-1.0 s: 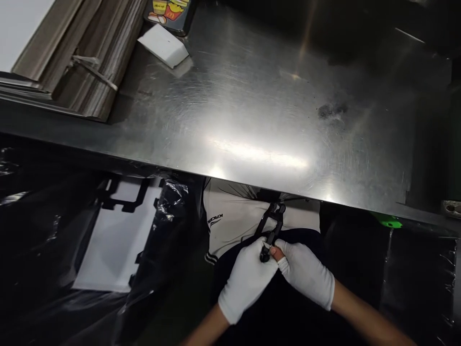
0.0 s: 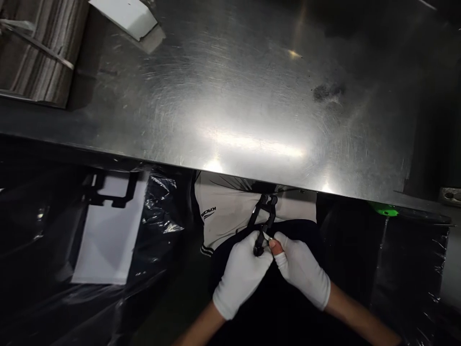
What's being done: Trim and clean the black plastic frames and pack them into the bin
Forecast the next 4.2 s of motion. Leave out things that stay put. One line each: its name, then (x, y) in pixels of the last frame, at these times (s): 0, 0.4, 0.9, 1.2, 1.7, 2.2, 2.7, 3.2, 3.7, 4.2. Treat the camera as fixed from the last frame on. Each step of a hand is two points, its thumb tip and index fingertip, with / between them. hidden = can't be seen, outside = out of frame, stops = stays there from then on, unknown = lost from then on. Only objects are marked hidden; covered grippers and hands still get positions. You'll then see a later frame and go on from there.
black plastic frame: (262, 220) (241, 219) (242, 224) (242, 224) (237, 223) (237, 117) (276, 114) (242, 100) (218, 145) (195, 156)
slim trimming knife: (274, 245) (279, 252) (275, 254) (274, 253) (292, 238) (322, 148) (274, 157) (302, 132) (324, 132) (324, 132)
left hand: (269, 245)/(265, 250) (260, 244)/(251, 239) (261, 248)/(253, 254) (262, 247)/(252, 258) (261, 241)/(247, 249) (239, 153)/(209, 187) (280, 125)/(271, 151) (210, 99)/(225, 134) (124, 197)/(157, 205) (238, 224)/(217, 190)
right hand: (270, 240)/(275, 256) (273, 249)/(281, 263) (268, 251)/(275, 257) (268, 251)/(273, 257) (286, 239)/(286, 248) (314, 153)/(309, 151) (276, 159)/(272, 148) (300, 133)/(296, 130) (287, 125)/(227, 142) (299, 142)/(281, 149)

